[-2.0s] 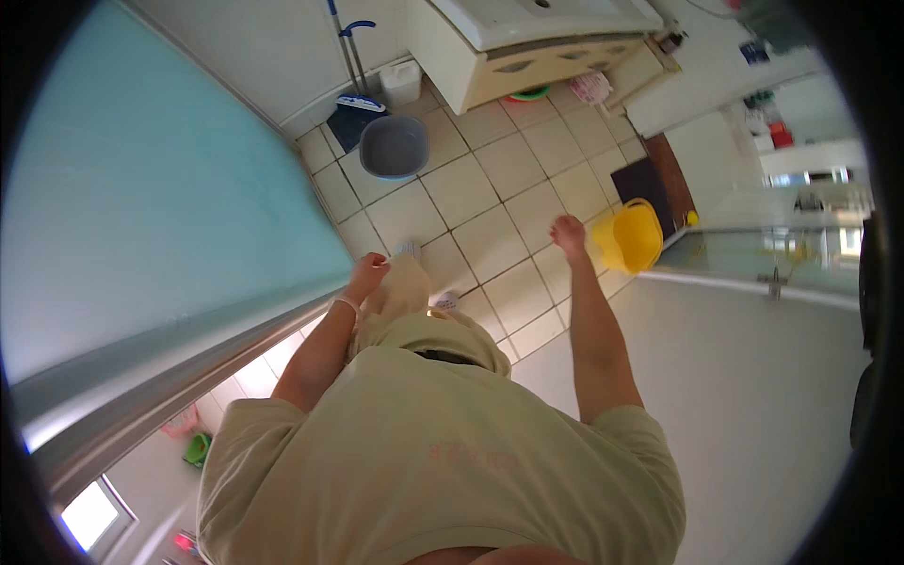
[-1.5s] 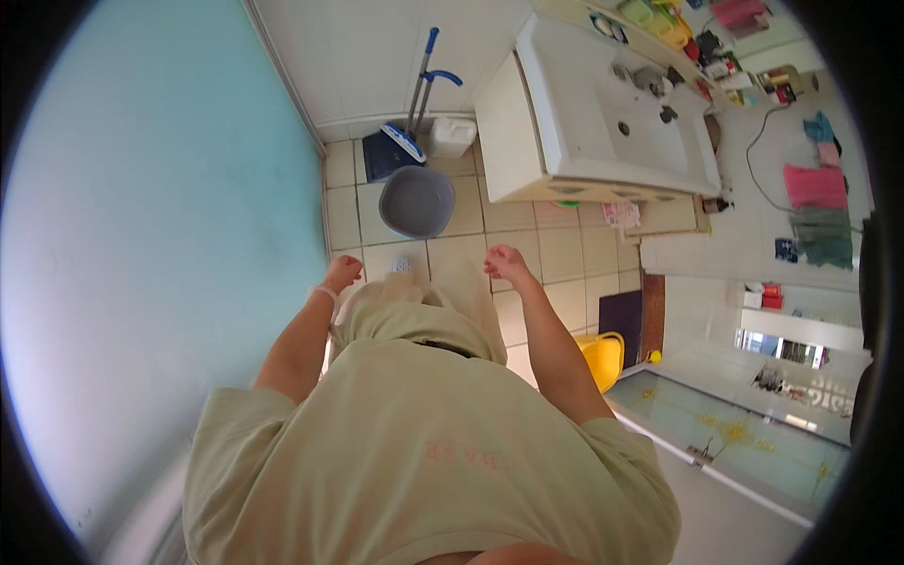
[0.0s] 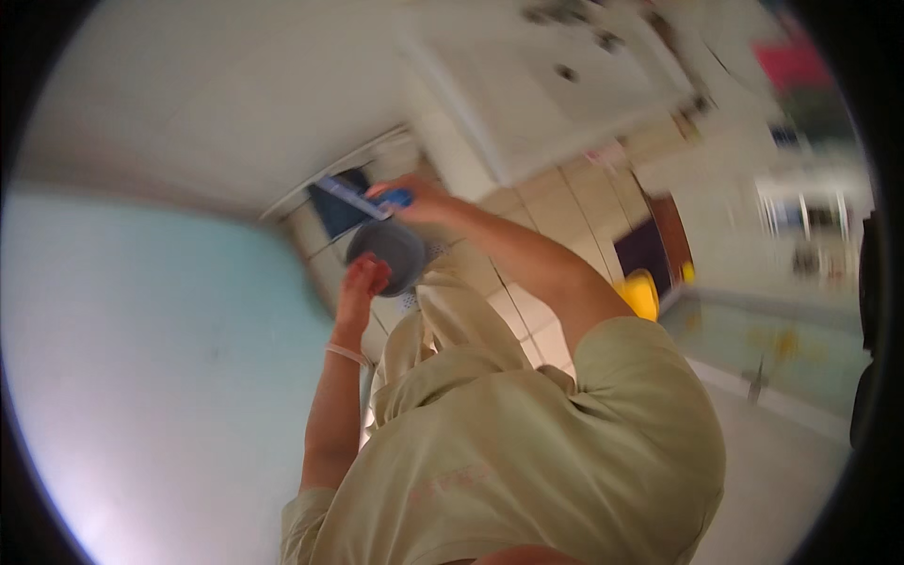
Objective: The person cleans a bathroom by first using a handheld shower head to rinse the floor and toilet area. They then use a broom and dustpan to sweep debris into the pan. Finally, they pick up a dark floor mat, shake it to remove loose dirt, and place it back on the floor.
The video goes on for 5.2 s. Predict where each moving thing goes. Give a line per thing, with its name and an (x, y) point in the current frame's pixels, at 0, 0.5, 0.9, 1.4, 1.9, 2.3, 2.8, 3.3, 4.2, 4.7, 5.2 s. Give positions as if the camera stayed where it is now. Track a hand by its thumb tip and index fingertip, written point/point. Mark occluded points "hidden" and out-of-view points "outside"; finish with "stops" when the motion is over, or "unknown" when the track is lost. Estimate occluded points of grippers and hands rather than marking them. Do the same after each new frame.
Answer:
blue and white broom: (359, 199) (509, 283) (623, 285) (697, 242) (718, 241) (725, 243) (711, 254) (697, 261) (700, 263) (690, 259) (701, 261)
dark blue long-handled dustpan: (336, 209) (489, 283) (596, 263) (685, 246) (700, 262) (697, 270) stops
left hand: (367, 266)/(374, 262) (561, 306)/(560, 318) (644, 325)/(643, 328) (700, 245)/(701, 250) (715, 222)/(713, 223) (729, 234)/(728, 232) (717, 255)/(717, 254) (707, 236)/(705, 236) (714, 232)/(713, 236) (702, 235)/(699, 234) (711, 234)/(709, 233)
right hand: (388, 207)/(376, 199) (552, 343)/(560, 325) (623, 333)/(630, 323) (708, 296)/(710, 297) (724, 302)/(720, 302) (726, 289)/(723, 290) stops

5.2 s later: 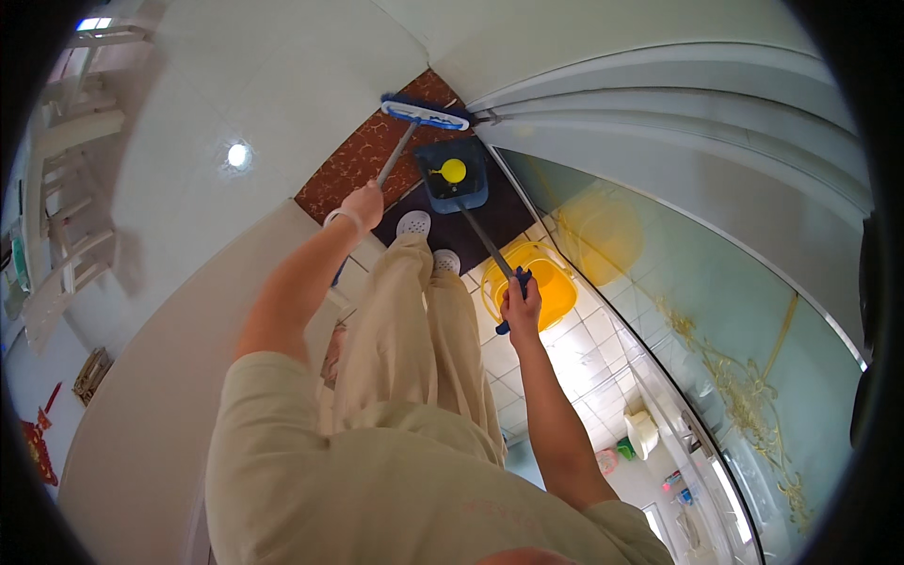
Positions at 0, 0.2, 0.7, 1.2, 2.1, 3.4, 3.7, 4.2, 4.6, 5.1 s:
blue and white broom: (422, 116) (433, 128) (416, 118) (444, 167) (450, 207) (412, 296) (420, 356) (400, 354) (355, 324) (422, 247)
dark blue long-handled dustpan: (453, 179) (454, 177) (459, 182) (460, 205) (473, 221) (539, 338) (562, 361) (543, 352) (512, 309) (509, 278)
small yellow scoop: (453, 171) (451, 160) (456, 190) (455, 201) (460, 217) (514, 300) (534, 305) (525, 305) (512, 285) (513, 272)
left hand: (372, 204)/(367, 188) (374, 203)/(380, 176) (359, 219)/(356, 196) (389, 245)/(392, 217) (411, 304)/(410, 289) (402, 363)/(398, 366) (406, 403)/(405, 413) (401, 407)/(399, 410) (388, 325)/(390, 327) (490, 283)/(481, 282)
right hand: (513, 279)/(513, 278) (515, 282)/(514, 280) (527, 299)/(526, 296) (535, 303)/(532, 299) (514, 316)/(518, 311) (575, 423)/(573, 418) (590, 429)/(587, 426) (588, 421)/(586, 419) (593, 406)/(593, 401) (598, 402)/(598, 393)

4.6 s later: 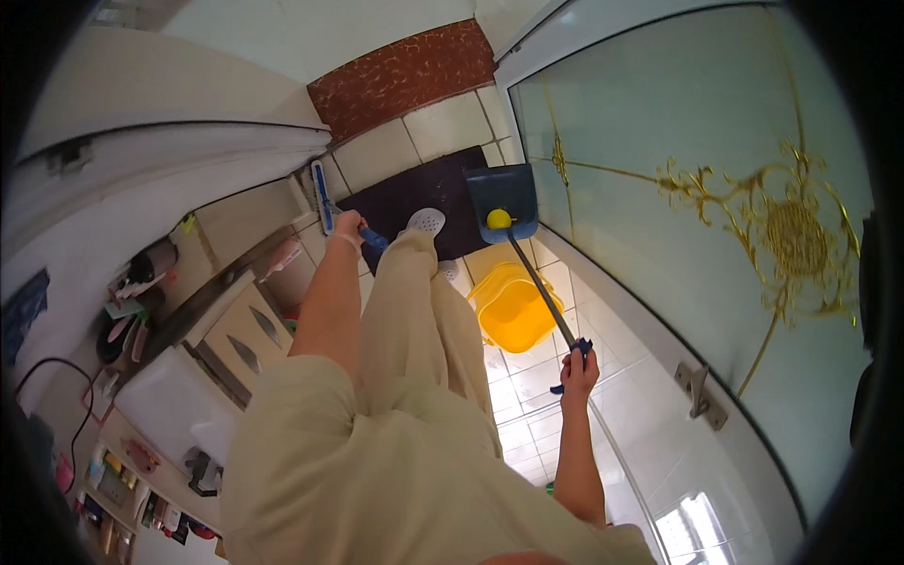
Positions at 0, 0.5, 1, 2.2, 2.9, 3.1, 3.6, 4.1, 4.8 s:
blue and white broom: (323, 196) (423, 142) (451, 100) (442, 109) (427, 134) (416, 154) (416, 135) (476, 164) (479, 183)
dark blue long-handled dustpan: (503, 201) (505, 187) (506, 191) (494, 169) (520, 194) (521, 198) (500, 177) stops
small yellow scoop: (499, 219) (503, 203) (504, 205) (501, 183) (522, 213) (524, 216) (505, 194) (506, 182) (505, 190)
left hand: (356, 212)/(358, 214) (480, 200)/(470, 198) (433, 201)/(424, 182) (379, 180)/(388, 157) (394, 241)/(390, 224) (393, 258)/(387, 246) (452, 216)/(432, 201) (430, 264)/(425, 241) (436, 291)/(432, 266)
right hand: (576, 350)/(576, 346) (583, 344)/(584, 336) (584, 343)/(583, 336) (596, 295)/(596, 285) (647, 319)/(642, 312) (641, 313)/(637, 309) (582, 222)/(584, 223) (590, 228)/(591, 230) (596, 241)/(596, 239)

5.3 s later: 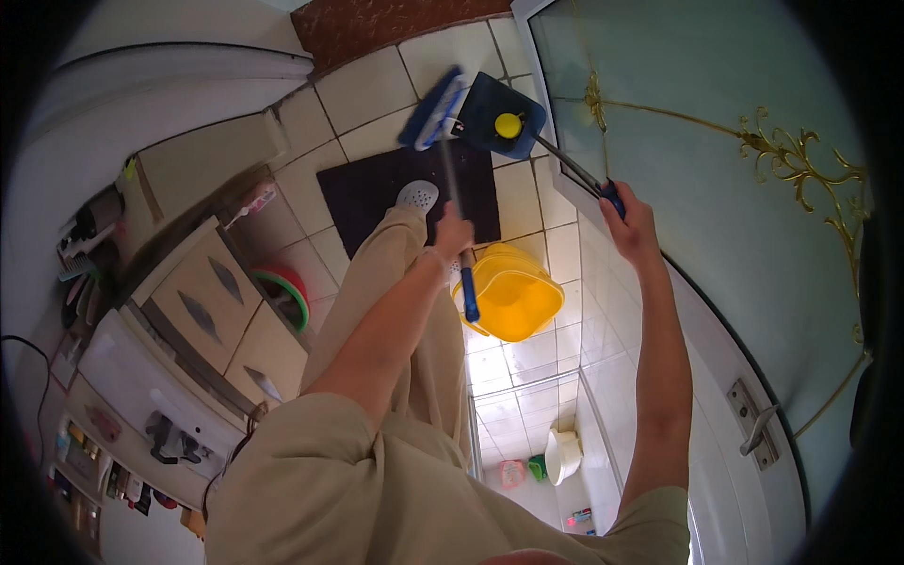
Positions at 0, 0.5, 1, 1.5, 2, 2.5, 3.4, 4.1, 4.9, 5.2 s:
blue and white broom: (439, 113) (488, 121) (328, 205) (329, 326) (365, 358) (357, 355) (364, 335) stops
dark blue long-handled dustpan: (501, 117) (505, 124) (403, 103) (351, 225) (362, 307) (383, 318) (371, 309) stops
small yellow scoop: (507, 126) (504, 134) (414, 123) (357, 234) (361, 313) stops
frosted glass door with gold ornament: (727, 155) (727, 155) (727, 155) (727, 155) (727, 155) (727, 155) (727, 155) (646, 178) (394, 180) (394, 180)
left hand: (466, 223)/(460, 209) (440, 297)/(434, 266) (348, 395)/(340, 368) (349, 426)/(352, 419) (351, 412)/(350, 413) (337, 409)/(329, 397) (384, 393)/(391, 388) (474, 341)/(442, 325) (322, 200)/(302, 183) (346, 230)/(327, 226)
right hand: (604, 203)/(609, 192) (624, 243)/(623, 240) (554, 285)/(553, 282) (396, 363)/(394, 346) (334, 411)/(330, 404) (316, 418)/(311, 417) (523, 286)/(536, 283) (500, 290)/(501, 264) (504, 235)/(511, 229) (506, 198)/(518, 191)

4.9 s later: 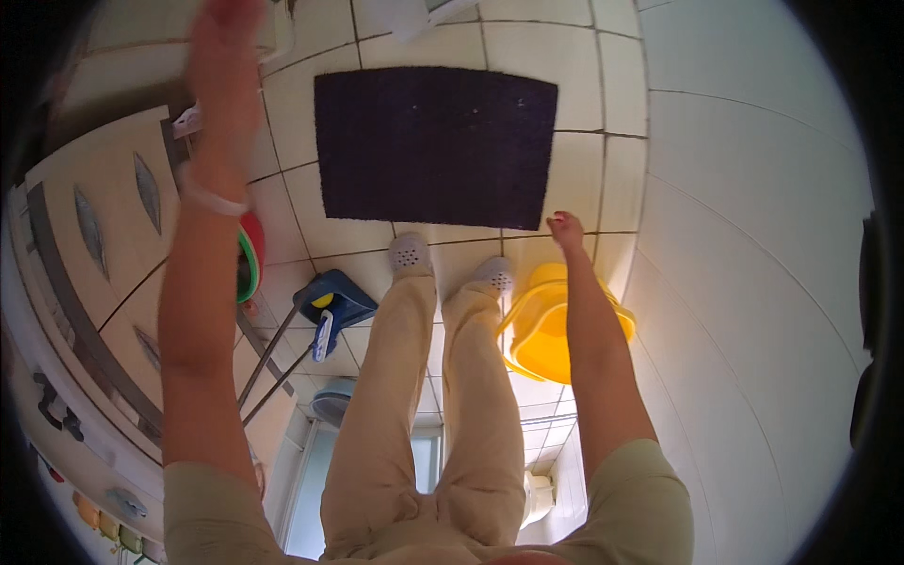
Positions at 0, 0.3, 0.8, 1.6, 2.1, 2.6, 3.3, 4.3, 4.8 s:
dark purple floor mat: (434, 145) (434, 145) (426, 150) (529, 321) (574, 523) (527, 549) (518, 561) outside outside
left hand: (259, 8)/outside (320, 180)/(296, 171) (319, 189)/(315, 189) (306, 307)/(298, 293) (551, 506)/(554, 499) (569, 526)/(573, 521) (560, 557)/(563, 555) outside outside
right hand: (545, 220)/(555, 214) (552, 171)/(567, 167) (537, 170)/(560, 168) (611, 395)/(616, 390) (545, 547)/(545, 541) outside/(490, 562) (469, 564)/(465, 562) (453, 551)/(455, 547) (433, 540)/(433, 538)

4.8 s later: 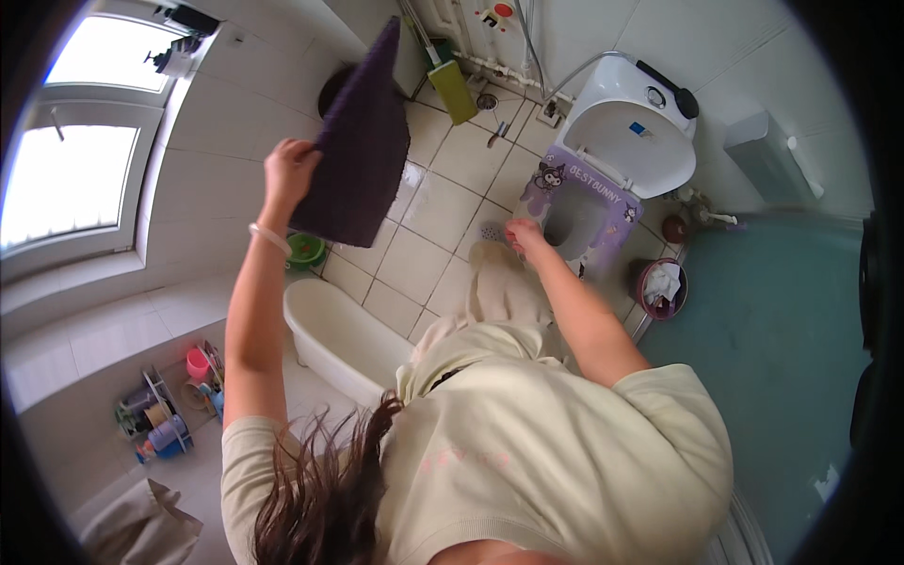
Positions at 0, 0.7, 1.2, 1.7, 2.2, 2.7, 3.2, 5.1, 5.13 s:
dark purple floor mat: (357, 153) (353, 108) (278, 162) (271, 131) (275, 113) (283, 133) (272, 133) stops
left hand: (316, 150)/(312, 143) (227, 125)/(229, 115) (140, 122)/(146, 111) (145, 136)/(147, 127) (150, 147)/(150, 141) (169, 150)/(170, 143) (157, 154)/(159, 147) (143, 171)/(144, 166) (144, 171)/(145, 166)
right hand: (507, 219)/(507, 220) (464, 113)/(464, 104) (409, 169)/(409, 126) (425, 121)/(431, 135) (379, 82)/(392, 57) (339, 16)/(319, 36) outside (358, 20)/(351, 29) (354, 21)/(347, 30)

